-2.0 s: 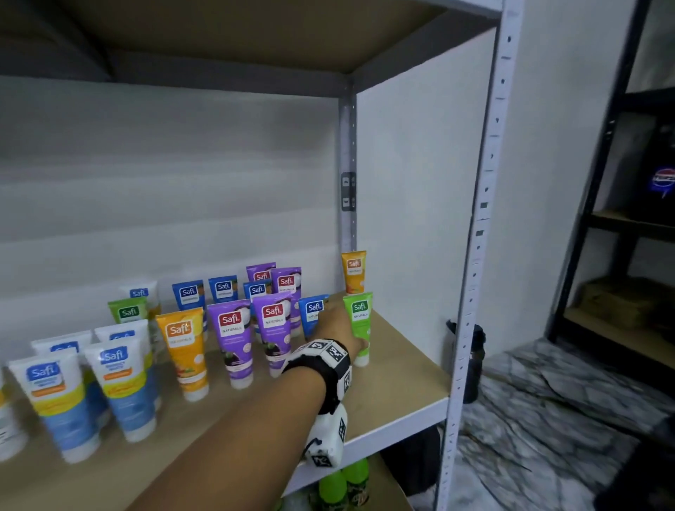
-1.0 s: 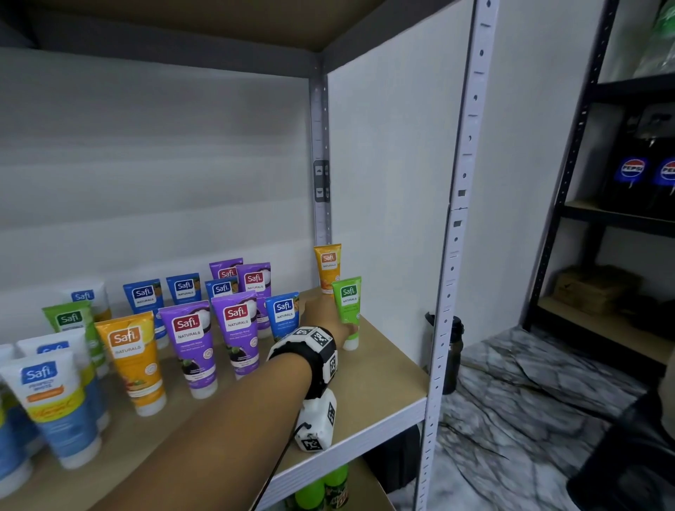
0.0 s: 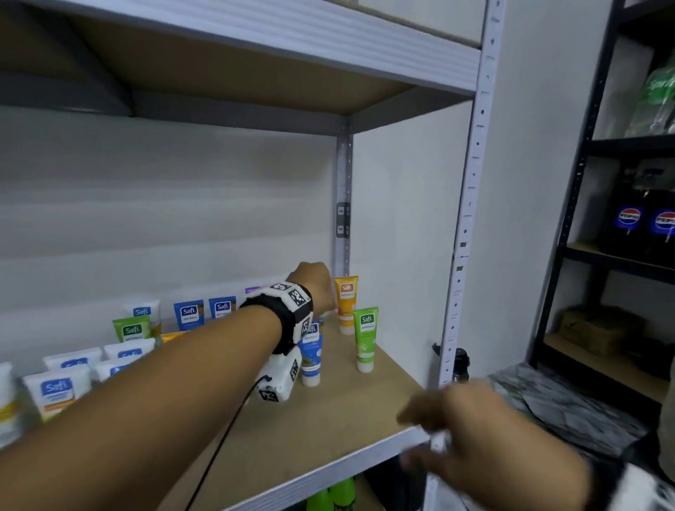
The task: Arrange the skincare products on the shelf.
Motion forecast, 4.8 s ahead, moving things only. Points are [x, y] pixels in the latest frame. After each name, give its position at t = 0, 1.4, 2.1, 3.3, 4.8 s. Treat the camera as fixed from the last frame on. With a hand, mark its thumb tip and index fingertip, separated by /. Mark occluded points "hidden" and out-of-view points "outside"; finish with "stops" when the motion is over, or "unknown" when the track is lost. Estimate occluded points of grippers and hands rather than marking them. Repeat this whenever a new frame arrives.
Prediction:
orange Safi tube: [346, 303] [339, 288] [295, 226] [174, 451] [142, 415]
purple Safi tube: hidden [285, 311] [243, 263] [149, 433] [142, 425]

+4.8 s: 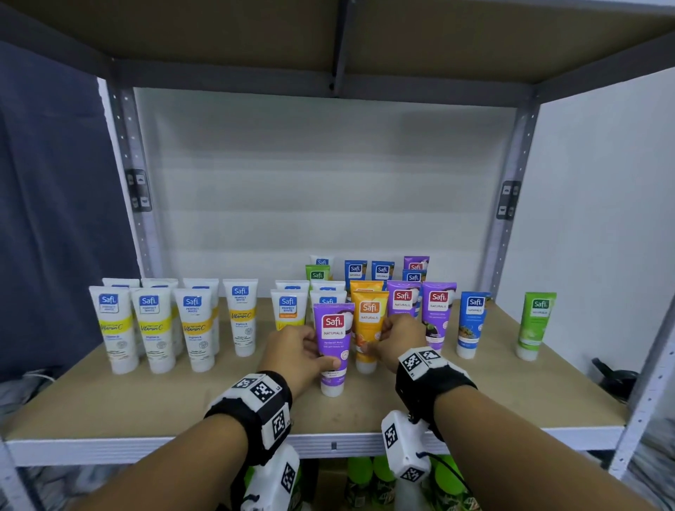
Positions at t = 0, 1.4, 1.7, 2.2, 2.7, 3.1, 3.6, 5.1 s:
purple Safi tube: [333, 348] hidden hidden hidden hidden hidden [408, 324] [408, 324]

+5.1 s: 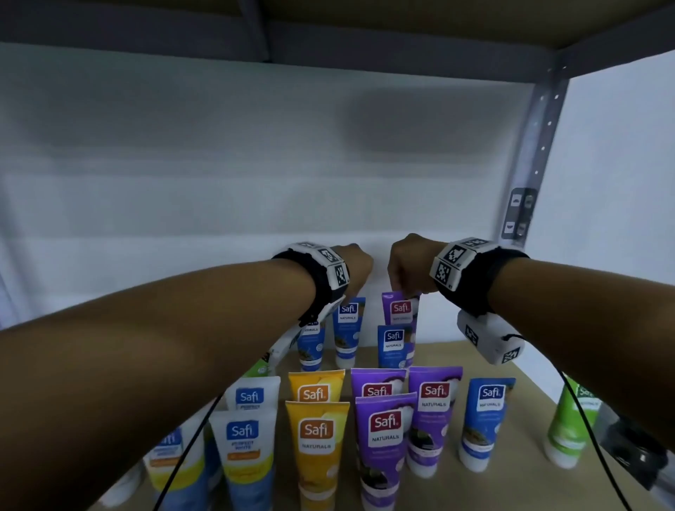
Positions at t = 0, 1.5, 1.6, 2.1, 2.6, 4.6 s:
purple Safi tube: [402, 319] outside outside outside outside [449, 459]
blue Safi tube: [347, 330] outside outside outside outside hidden
left hand: [347, 294]/[346, 290] [343, 471]/[356, 463] [347, 480]/[361, 469] outside/[353, 480] outside/[353, 490] unknown
right hand: [409, 290]/[402, 293] [474, 463]/[454, 448] [468, 474]/[452, 461] outside/[461, 469] outside/[462, 508] unknown

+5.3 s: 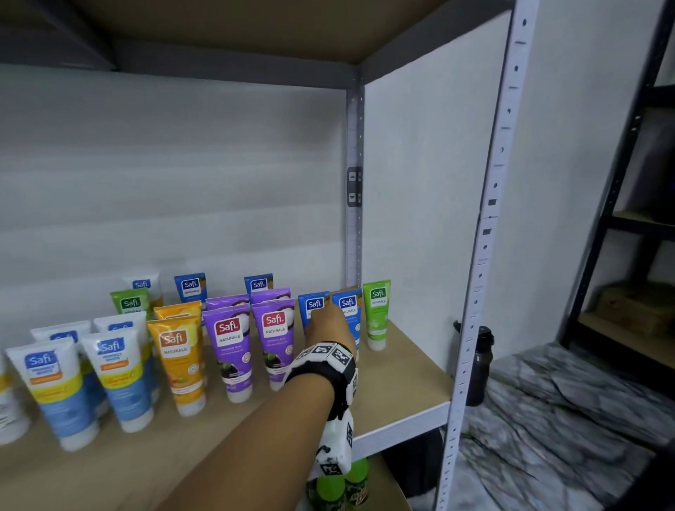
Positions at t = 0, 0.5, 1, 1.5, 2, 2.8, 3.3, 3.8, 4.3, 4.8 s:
blue Safi tube: [191, 289] [191, 289] [191, 289] [191, 289] [191, 289] [191, 289] [188, 297] [182, 236] [198, 232] [253, 354]
blue Safi tube: [258, 283] [258, 283] [258, 283] [258, 283] [258, 283] [258, 283] [253, 292] [242, 242] [254, 236] [296, 349]

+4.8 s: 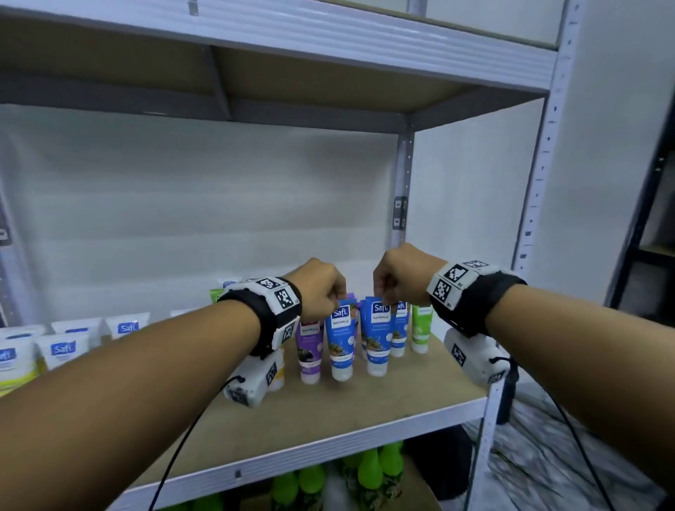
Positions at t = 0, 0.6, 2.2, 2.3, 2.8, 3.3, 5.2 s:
blue Safi tube: [341, 339] [349, 370] [346, 358] [346, 358] [359, 361] hidden hidden
blue Safi tube: [377, 336] [385, 367] [378, 338] stops
left hand: [335, 298]/[343, 298] [342, 330]/[351, 332] [351, 367]/[342, 349] [352, 367]/[343, 349] [363, 370]/[355, 355] unknown
right hand: [387, 301]/[382, 296] [392, 338]/[388, 329] [368, 358]/[387, 341] [369, 357]/[387, 342] [396, 378]/[404, 356] unknown

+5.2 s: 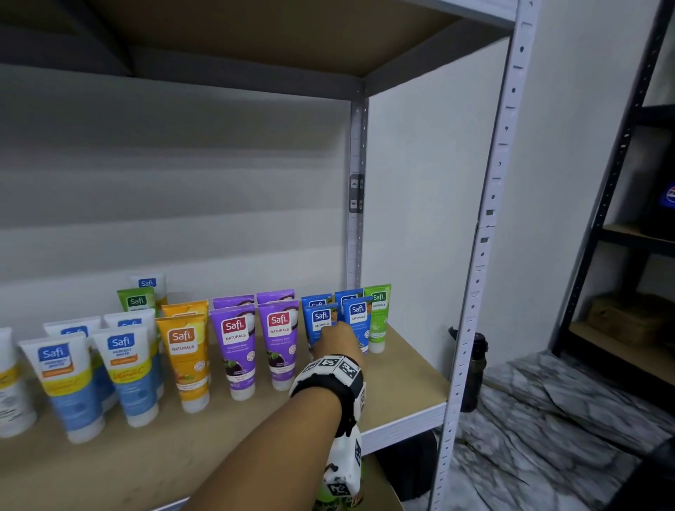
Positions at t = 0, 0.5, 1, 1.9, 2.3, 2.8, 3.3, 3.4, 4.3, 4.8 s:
green Safi tube: [137, 300] [137, 300] [137, 300] [137, 300] [128, 305] [111, 255] [65, 222] [55, 237] [54, 435] [67, 436]
white and yellow Safi tube: [149, 283] [149, 283] [149, 283] [149, 283] [148, 284] [148, 256] [123, 221] [116, 233] [129, 412] [134, 413]

